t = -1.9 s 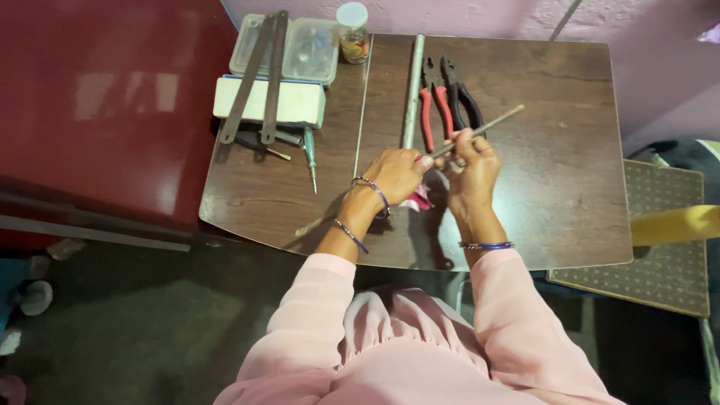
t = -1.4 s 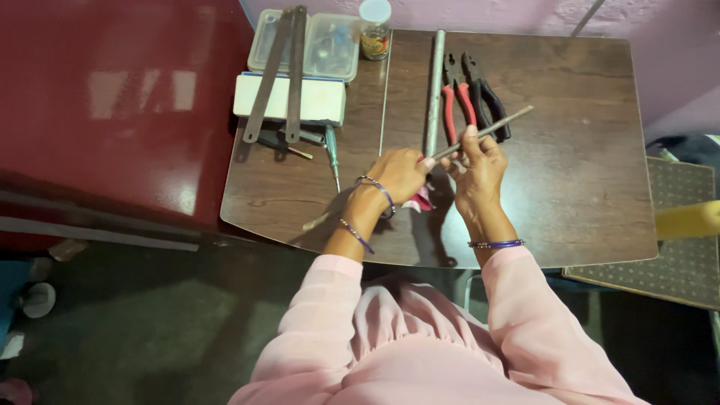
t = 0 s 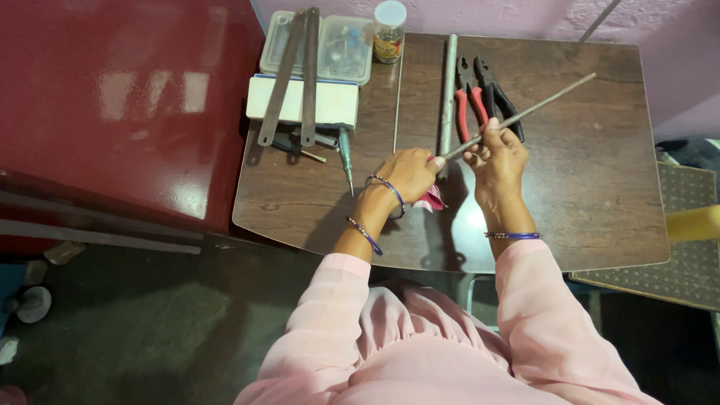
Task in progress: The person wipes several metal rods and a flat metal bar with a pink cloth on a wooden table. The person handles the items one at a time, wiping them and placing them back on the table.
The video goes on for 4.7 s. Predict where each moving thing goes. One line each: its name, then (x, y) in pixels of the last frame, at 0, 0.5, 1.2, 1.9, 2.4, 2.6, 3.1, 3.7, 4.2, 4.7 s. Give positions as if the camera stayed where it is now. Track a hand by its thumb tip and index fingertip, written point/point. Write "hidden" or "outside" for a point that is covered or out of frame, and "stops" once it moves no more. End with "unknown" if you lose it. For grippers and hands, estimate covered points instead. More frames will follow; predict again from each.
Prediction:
pink cloth: (430, 198) (436, 192) (442, 194) (424, 101) (412, 50) (403, 56) (424, 81) (383, 37) (420, 96) (437, 128)
rusty metal rod: (486, 137) (474, 131) (494, 119) (452, 116) (413, 123) (410, 128) (420, 127) (407, 146) (416, 134) (434, 96)
left hand: (441, 158)/(428, 172) (446, 152)/(432, 163) (450, 155)/(435, 171) (429, 101)/(420, 97) (410, 26)/(413, 36) (375, 11)/(405, 32) (433, 90)/(398, 59) (355, 0)/(381, 19) (402, 61)/(419, 83) (433, 101)/(442, 112)
right hand: (495, 120)/(485, 133) (476, 120)/(467, 134) (482, 121)/(472, 127) (444, 143)/(436, 149) (419, 166)/(407, 173) (418, 168)/(404, 177) (422, 166)/(415, 170) (417, 180)/(407, 191) (422, 165)/(410, 170) (463, 112)/(443, 112)

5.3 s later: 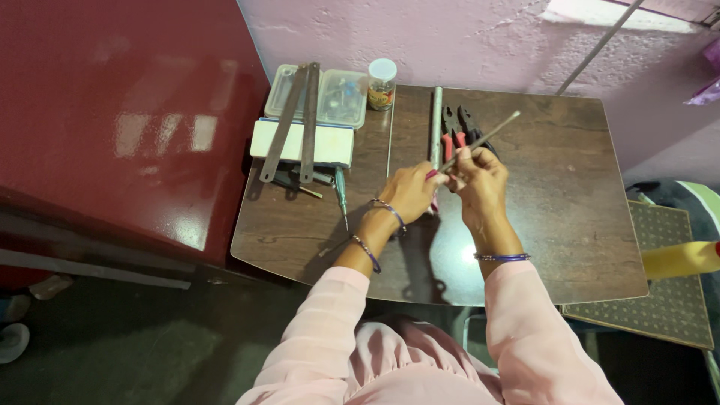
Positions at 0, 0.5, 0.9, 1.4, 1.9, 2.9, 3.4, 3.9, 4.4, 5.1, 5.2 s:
pink cloth: (433, 194) (417, 212) (420, 211) (412, 196) (404, 197) (380, 195) (379, 198) (381, 200) (381, 199) (363, 186) (351, 175)
rusty metal rod: (433, 178) (444, 179) (438, 183) (436, 145) (399, 163) (402, 151) (403, 151) (400, 155) stops
left hand: (443, 175)/(431, 183) (432, 190)/(423, 203) (431, 189)/(427, 203) (412, 173)/(414, 184) (402, 176)/(405, 185) (378, 190)/(373, 185) (374, 202)/(378, 175) (373, 204)/(380, 176) (375, 208)/(380, 176) (358, 186)/(363, 172) (347, 178)/(348, 164)
right hand: (465, 148)/(460, 155) (490, 147)/(483, 152) (478, 149)/(470, 156) (425, 169)/(421, 164) (396, 219)/(404, 179) (395, 213)/(402, 199) (389, 212)/(396, 197) (387, 213)/(393, 196) (383, 213)/(388, 196) (383, 203)/(387, 194) (382, 202)/(387, 195)

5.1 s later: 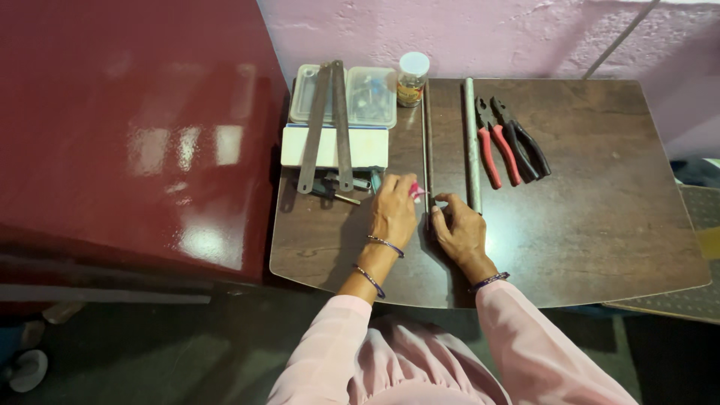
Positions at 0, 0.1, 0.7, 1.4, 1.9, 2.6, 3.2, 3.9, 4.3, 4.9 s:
pink cloth: (415, 191) (404, 182) (356, 172) (377, 180) (450, 205) (429, 231) (559, 228) (605, 218) (620, 219) (632, 204)
flat metal hacksaw blade: (342, 125) (342, 125) (342, 119) (352, 106) (462, 108) (427, 181) (550, 166) (584, 179) (579, 175) (578, 169)
left hand: (409, 192)/(415, 177) (400, 185)/(401, 171) (360, 172)/(339, 164) (375, 177)/(366, 173) (450, 202)/(451, 192) (433, 239)/(417, 223) (549, 231)/(556, 214) (589, 218)/(599, 211) (614, 228)/(617, 215) (623, 217)/(636, 204)
right hand: (435, 208)/(438, 198) (434, 207)/(438, 199) (426, 198)/(424, 194) (421, 200)/(415, 197) (472, 189)/(473, 190) (513, 222)/(516, 226) (590, 236)/(605, 234) (628, 239)/(644, 229) (639, 238)/(639, 226) (643, 239)/(640, 217)

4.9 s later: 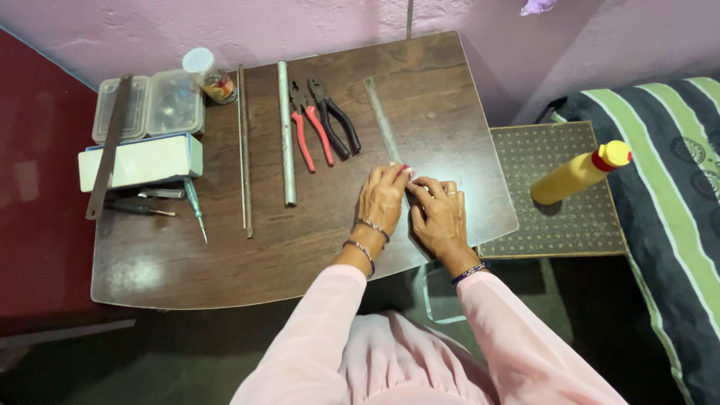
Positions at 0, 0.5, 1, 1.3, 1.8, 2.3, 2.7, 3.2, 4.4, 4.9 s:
pink cloth: (405, 172) (406, 168) (404, 156) (404, 153) (409, 154) (409, 144) (408, 141) (408, 134) (402, 172) (401, 172)
flat metal hacksaw blade: (389, 139) (397, 135) (397, 137) (398, 139) (404, 159) (406, 164) (409, 178) (411, 178) (408, 186) (412, 169)
left hand: (400, 187)/(409, 171) (402, 174)/(407, 161) (402, 165)/(404, 152) (401, 165)/(403, 157) (405, 167)/(407, 157) (404, 155)/(404, 147) (404, 152)/(405, 143) (402, 153)/(403, 131) (394, 191)/(394, 165) (390, 202)/(392, 166)
right hand: (416, 205)/(408, 185) (413, 202)/(411, 196) (413, 204)/(412, 195) (414, 203)/(409, 186) (410, 200)/(410, 181) (412, 199)/(407, 180) (412, 199)/(407, 182) (412, 199)/(409, 182) (406, 200)/(419, 193) (415, 187)/(423, 178)

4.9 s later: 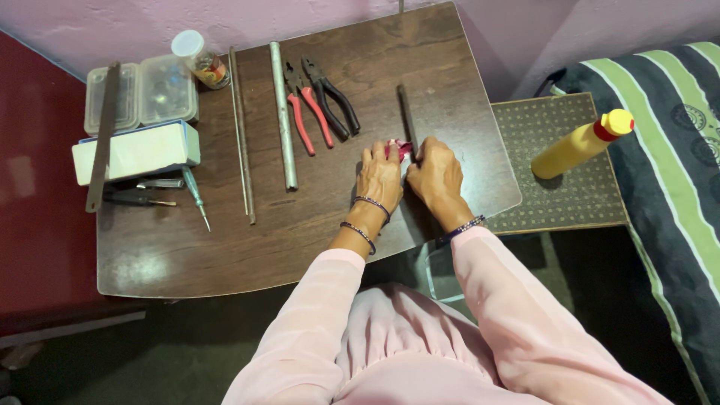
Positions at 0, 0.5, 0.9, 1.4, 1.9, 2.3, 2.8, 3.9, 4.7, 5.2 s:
pink cloth: (402, 150) (399, 151) (397, 154) (416, 145) (402, 116) (393, 90) (401, 113) (405, 130) (413, 148) (412, 152)
flat metal hacksaw blade: (413, 146) (410, 139) (407, 137) (409, 133) (410, 137) (410, 139) (413, 141) (413, 142) (413, 134) (408, 129)
left hand: (391, 180)/(392, 144) (389, 183)/(390, 147) (382, 164)/(390, 143) (419, 174)/(422, 149) (408, 140)/(408, 114) (399, 108)/(398, 86) (410, 135)/(408, 109) (408, 155)/(411, 132) (414, 170)/(418, 146) (407, 174)/(417, 149)
right hand: (416, 164)/(424, 155) (407, 156)/(416, 148) (422, 173)/(422, 159) (424, 175)/(424, 160) (426, 175)/(420, 155) (425, 175)/(419, 155) (426, 174)/(419, 154) (426, 171)/(425, 154) (426, 169)/(428, 157) (432, 168)/(427, 158)

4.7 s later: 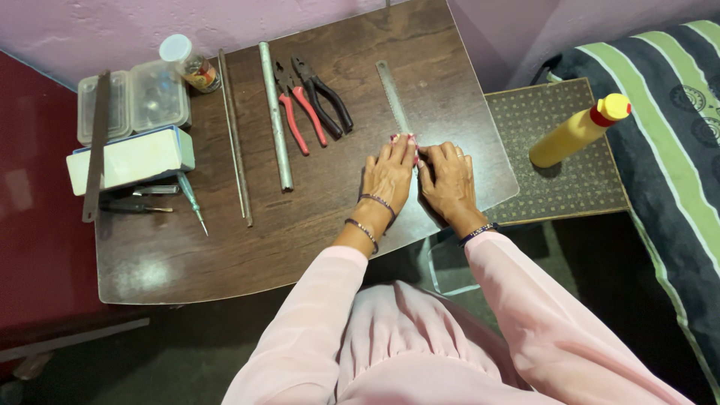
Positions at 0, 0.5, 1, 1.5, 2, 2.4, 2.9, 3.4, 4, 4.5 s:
pink cloth: (406, 143) (406, 146) (392, 172) (390, 187) (369, 161) (399, 142) (386, 128) (371, 115) (372, 116) (370, 122)
flat metal hacksaw blade: (405, 128) (400, 124) (406, 153) (411, 148) (432, 172) (428, 170) (428, 165) (423, 161) stops
left hand: (408, 165)/(411, 140) (401, 169)/(410, 144) (384, 181)/(402, 174) (377, 201)/(395, 192) (374, 181)/(377, 164) (407, 164)/(409, 146) (390, 151)/(393, 125) (379, 136)/(378, 111) (382, 137)/(379, 112) (376, 143)/(374, 117)
right hand: (420, 163)/(422, 152) (425, 162)/(420, 152) (421, 166)/(406, 151) (421, 165)/(410, 145) (419, 175)/(423, 169) (420, 171)/(420, 163) (420, 165)/(418, 158) stops

